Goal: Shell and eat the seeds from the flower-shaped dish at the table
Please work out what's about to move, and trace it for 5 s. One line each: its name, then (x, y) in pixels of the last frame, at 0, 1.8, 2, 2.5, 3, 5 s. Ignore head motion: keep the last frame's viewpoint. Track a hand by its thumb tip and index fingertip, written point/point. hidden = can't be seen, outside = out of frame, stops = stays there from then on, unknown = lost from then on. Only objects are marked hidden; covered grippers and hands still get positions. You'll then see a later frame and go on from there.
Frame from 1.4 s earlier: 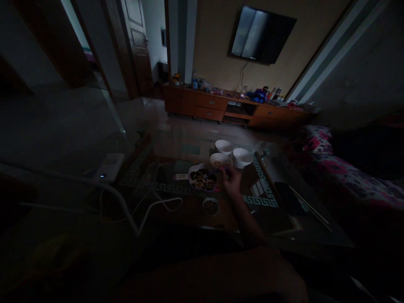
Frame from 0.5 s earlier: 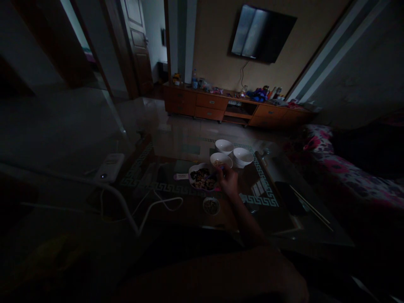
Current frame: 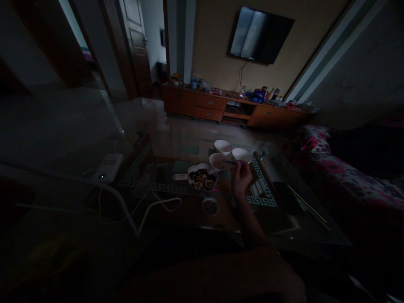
thin dark tweezers: (230, 163) (225, 165) (212, 176) (211, 175) (224, 166) (208, 178)
right hand: (237, 162)/(234, 164) (231, 164)/(228, 165) (210, 173)/(210, 176) (210, 173)/(209, 176) (227, 165)/(224, 166) (205, 176)/(204, 177)

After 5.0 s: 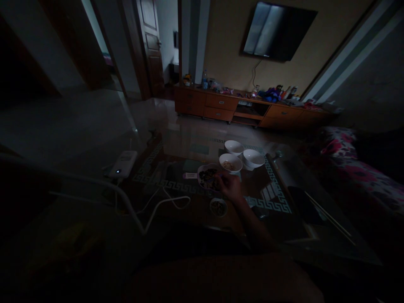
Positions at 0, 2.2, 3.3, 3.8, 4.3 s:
thin dark tweezers: (217, 178) (237, 164) (228, 178) (228, 177) (224, 177)
right hand: (215, 176)/(213, 177) (244, 165)/(240, 165) (223, 175)/(221, 177) (225, 174)/(223, 177) (221, 175)/(220, 178)

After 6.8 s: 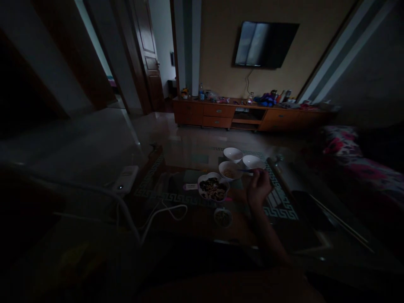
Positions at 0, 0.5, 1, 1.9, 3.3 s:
thin dark tweezers: (246, 173) (229, 183) (230, 185) (228, 185) (222, 186)
right hand: (257, 170)/(252, 171) (228, 180)/(228, 185) (225, 182)/(226, 185) (225, 182)/(225, 185) (220, 185)/(218, 187)

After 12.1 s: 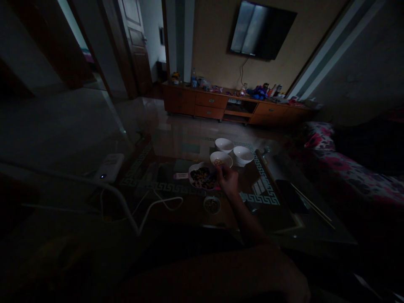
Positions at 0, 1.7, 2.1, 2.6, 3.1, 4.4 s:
thin dark tweezers: (217, 173) (231, 161) (216, 175) (215, 174) (213, 174) (231, 162)
right hand: (217, 166)/(217, 172) (240, 159)/(236, 161) (213, 171)/(212, 175) (212, 169)/(212, 174) (209, 171)/(208, 175) (239, 160)/(236, 162)

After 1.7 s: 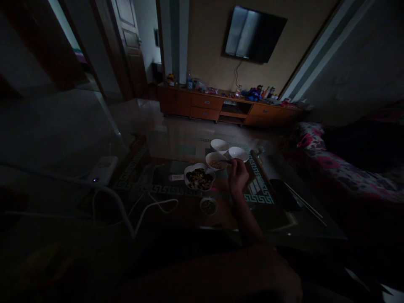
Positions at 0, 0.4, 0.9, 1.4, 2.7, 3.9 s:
thin dark tweezers: (226, 162) (212, 176) (211, 175) (209, 175) (226, 163) (209, 180)
right hand: (235, 160)/(231, 162) (209, 172)/(208, 176) (208, 170)/(208, 176) (205, 172)/(204, 176) (234, 161)/(231, 162) (204, 177)/(202, 180)

